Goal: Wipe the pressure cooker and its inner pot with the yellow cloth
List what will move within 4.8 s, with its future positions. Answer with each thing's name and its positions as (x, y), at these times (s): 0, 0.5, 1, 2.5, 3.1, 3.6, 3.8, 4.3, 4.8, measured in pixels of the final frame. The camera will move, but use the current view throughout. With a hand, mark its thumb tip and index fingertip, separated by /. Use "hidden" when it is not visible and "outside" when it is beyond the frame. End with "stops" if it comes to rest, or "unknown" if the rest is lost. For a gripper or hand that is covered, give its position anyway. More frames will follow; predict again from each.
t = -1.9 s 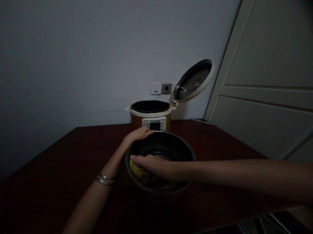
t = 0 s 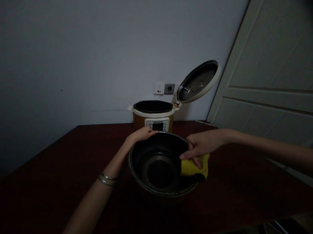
yellow cloth: (195, 168) (163, 145) (144, 173) hidden (156, 147) (157, 166) (157, 178) (176, 170) (159, 147)
left hand: (158, 133)/(152, 140) (158, 133)/(151, 139) (158, 132)/(153, 140) (159, 132)/(153, 139) (159, 133)/(152, 140) (159, 133)/(152, 140) (159, 132)/(152, 140) (159, 132)/(149, 139) (144, 128)/(147, 136)
right hand: (180, 159)/(199, 171) (169, 158)/(170, 155) (137, 160)/(133, 172) unknown

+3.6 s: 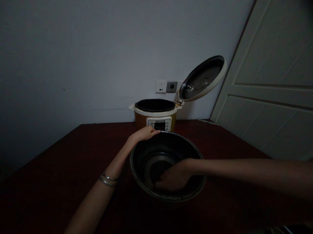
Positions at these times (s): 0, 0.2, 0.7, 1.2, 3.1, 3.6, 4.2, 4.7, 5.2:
yellow cloth: (159, 167) (159, 180) (179, 172) (161, 147) (145, 157) (153, 181) (181, 159) (176, 159) (142, 162)
left hand: (161, 132)/(154, 140) (161, 132)/(154, 139) (161, 132)/(151, 138) (145, 127)/(149, 135) (145, 139)/(149, 136) (144, 138)/(148, 136) stops
right hand: (158, 190)/(163, 196) (143, 161)/(142, 174) (181, 169)/(169, 166) (163, 145)/(160, 145) (151, 165)/(147, 167) (137, 172)/(134, 177) (188, 165)/(185, 168) (184, 169)/(184, 167) (137, 154)/(136, 158)

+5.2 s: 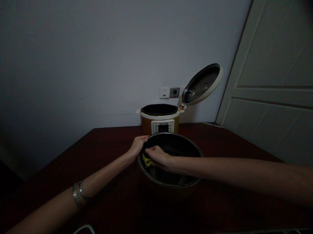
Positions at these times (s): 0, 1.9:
yellow cloth: (148, 160) (145, 154)
right hand: (144, 153)/(143, 156) (147, 153)/(146, 149)

